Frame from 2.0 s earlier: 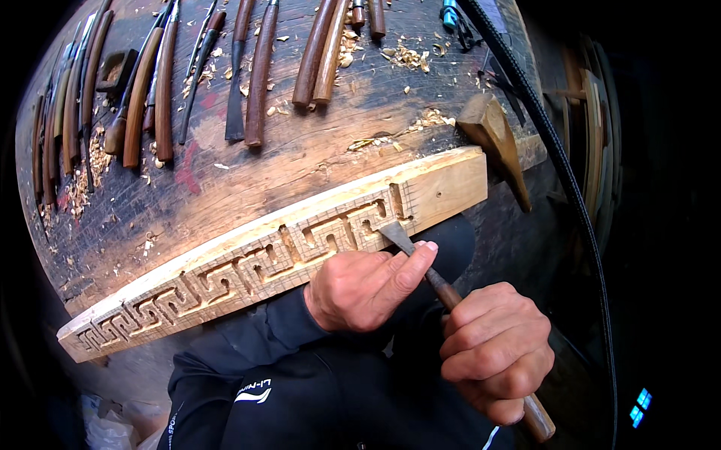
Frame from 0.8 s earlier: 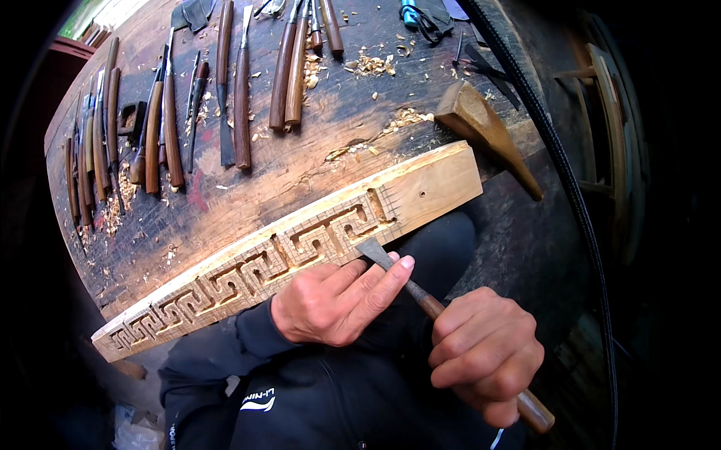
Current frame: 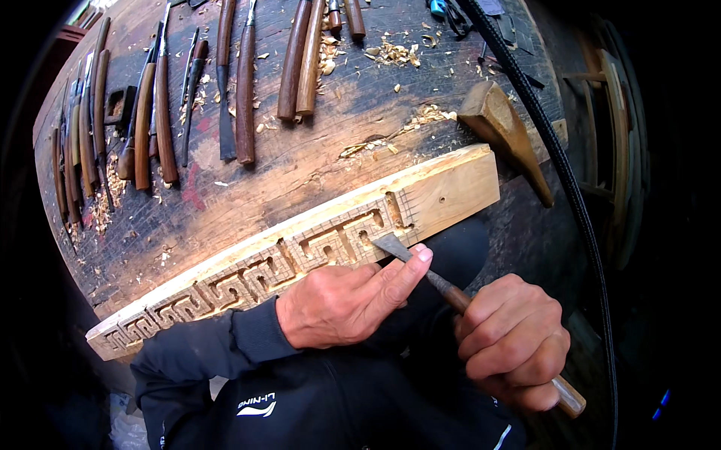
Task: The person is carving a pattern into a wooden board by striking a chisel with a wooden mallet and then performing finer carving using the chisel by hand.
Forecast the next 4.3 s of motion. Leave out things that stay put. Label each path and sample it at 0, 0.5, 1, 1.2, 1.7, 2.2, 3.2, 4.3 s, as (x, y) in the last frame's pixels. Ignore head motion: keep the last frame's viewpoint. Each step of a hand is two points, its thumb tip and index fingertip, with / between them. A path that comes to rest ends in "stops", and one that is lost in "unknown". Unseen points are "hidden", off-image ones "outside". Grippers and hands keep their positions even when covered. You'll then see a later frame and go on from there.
flat chisel with light brown wooden handle: (467, 308) (456, 320) (463, 415) (492, 414) (498, 288) (486, 331) (449, 315) (455, 325)
left hand: (393, 300)/(425, 252) (399, 299)/(419, 238) (387, 322)/(399, 316) (392, 343)/(416, 323) (384, 336)/(422, 296) (379, 338)/(418, 288) (385, 335)/(413, 270) (381, 327)/(418, 271)
right hand: (549, 410)/(501, 376) (500, 412)/(470, 361) outside/(458, 426) outside/(525, 435) unknown

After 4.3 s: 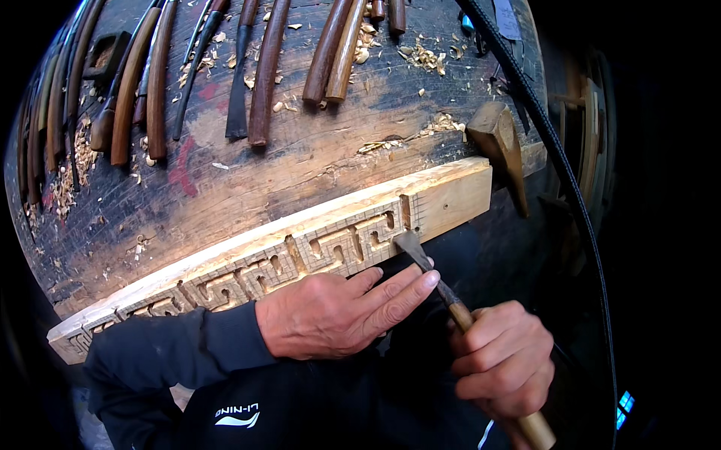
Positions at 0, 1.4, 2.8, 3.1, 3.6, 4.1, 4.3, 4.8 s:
flat chisel with light brown wooden handle: (467, 325) (445, 331) (479, 307) (486, 300) (479, 329) (468, 323) (465, 324) (474, 307)
left hand: (374, 325)/(421, 273) (373, 318)/(406, 275) (377, 327)/(416, 288) (378, 321)/(418, 288) (374, 327)/(417, 293) (375, 327)/(402, 295) (376, 327)/(400, 296) (376, 331)/(410, 291)
right hand: (510, 444)/(481, 399) (486, 419)/(454, 391) (567, 421)/(504, 374) (577, 412)/(508, 358) (524, 442)/(489, 397) (518, 436)/(484, 396) (509, 436)/(480, 397) (563, 434)/(500, 379)

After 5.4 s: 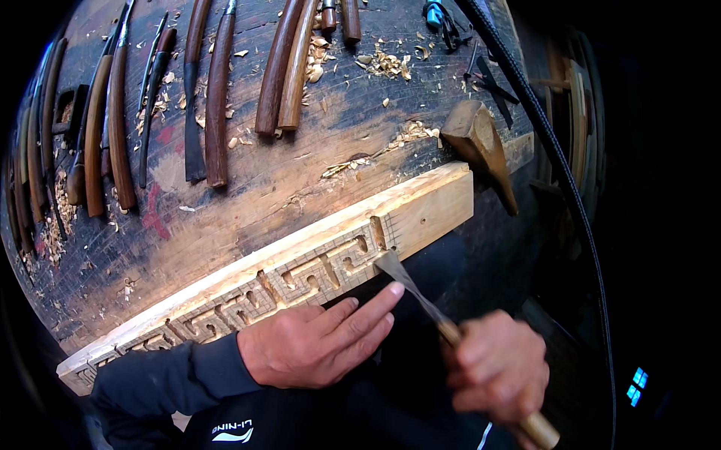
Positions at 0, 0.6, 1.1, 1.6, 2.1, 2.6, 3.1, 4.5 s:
flat chisel with light brown wooden handle: (455, 337) (459, 384) (590, 215) hidden hidden hidden (509, 326) (448, 330)
left hand: (359, 344)/(385, 314) (358, 342)/(372, 314) (366, 347)/(332, 349) (351, 326)/(343, 322) (363, 336)/(347, 318) (350, 305)/(366, 293) (375, 336)/(403, 296) (367, 328)/(399, 279)
right hand: (529, 441)/(487, 402) (588, 431)/(502, 433) unknown

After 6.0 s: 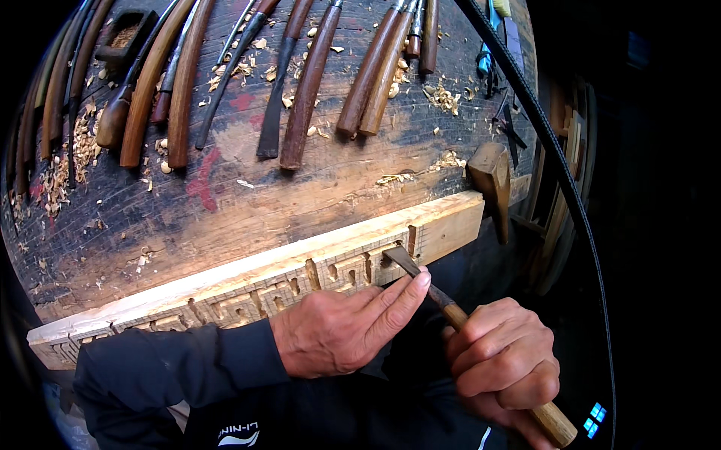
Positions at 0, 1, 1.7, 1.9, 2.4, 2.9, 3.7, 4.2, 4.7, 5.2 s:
flat chisel with light brown wooden handle: (465, 327) (508, 313) (513, 290) (520, 296) (516, 301) (512, 316) (491, 314) (516, 310) (510, 310) (485, 325)
left hand: (382, 326)/(425, 275) (379, 328)/(427, 288) (365, 280)/(388, 242) (381, 283)/(395, 222) (375, 275)/(394, 227) (373, 271)/(396, 246) (376, 262)/(383, 218) (380, 274)/(405, 250) (380, 275)/(394, 233) (374, 262)/(380, 222)
right hand: (539, 415)/(488, 394) (593, 424)/(554, 376) (615, 360)/(557, 318) (606, 356)/(554, 312) (597, 363)/(546, 315) (595, 383)/(537, 323) (562, 385)/(496, 326) (606, 368)/(541, 327) (600, 371)/(532, 324) (551, 404)/(485, 339)

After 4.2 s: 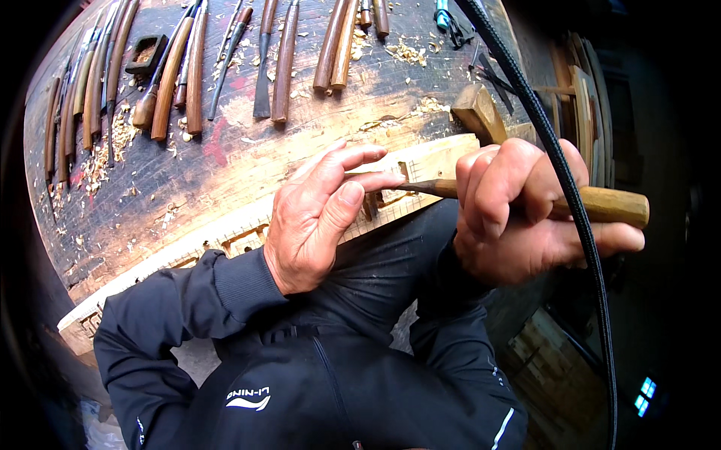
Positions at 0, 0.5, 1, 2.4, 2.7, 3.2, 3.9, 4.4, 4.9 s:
flat chisel with light brown wooden handle: (501, 195) (495, 197) (473, 219) (479, 199) (484, 197) (490, 187) (488, 205) (484, 201) (489, 199)
left hand: (358, 186)/(388, 174) (357, 186)/(377, 163) (352, 177)/(365, 159) (352, 177)/(374, 178) (351, 174)/(368, 161) (355, 185)/(372, 148) (363, 183)/(379, 166) (352, 173)/(361, 139) (348, 179)/(365, 153)
right hand: (641, 253)/(536, 207) (636, 259)/(525, 206) (587, 317)/(477, 233) (610, 289)/(490, 211) (624, 294)/(505, 220) (641, 272)/(516, 212) (614, 304)/(508, 223) (593, 320)/(515, 237) (612, 285)/(521, 208)

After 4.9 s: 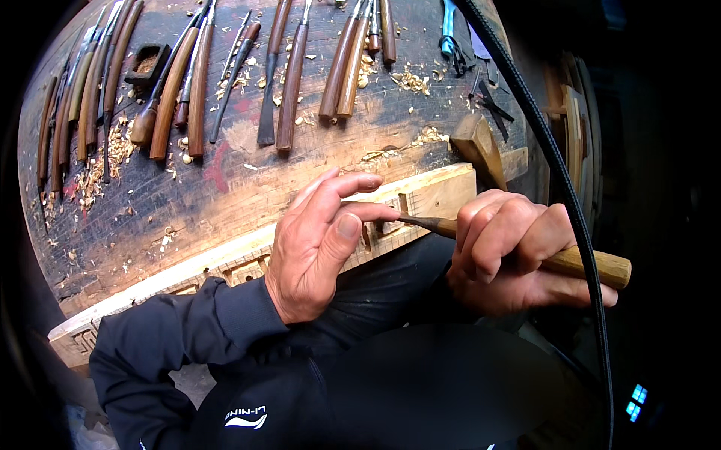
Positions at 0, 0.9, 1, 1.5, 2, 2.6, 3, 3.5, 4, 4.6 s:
flat chisel with light brown wooden handle: (490, 240) (485, 249) (475, 257) (477, 272) (482, 249) (479, 244) (453, 264) (477, 256) (472, 252) (458, 264)
left hand: (357, 217)/(370, 186) (354, 207)/(373, 195) (351, 206)/(370, 191) (347, 203)/(354, 159) (345, 206)/(353, 160) (348, 206)/(358, 165) (342, 198)/(355, 166) (295, 223)/(325, 165) (329, 230)/(351, 175) (329, 216)/(352, 178)
right hand: (598, 315)/(521, 254) (586, 336)/(500, 270) (570, 354)/(487, 280) (560, 383)/(508, 311) (607, 327)/(527, 284) (605, 318)/(517, 270) (551, 372)/(476, 295) (618, 335)/(537, 286) (606, 328)/(525, 262) (591, 366)/(498, 284)

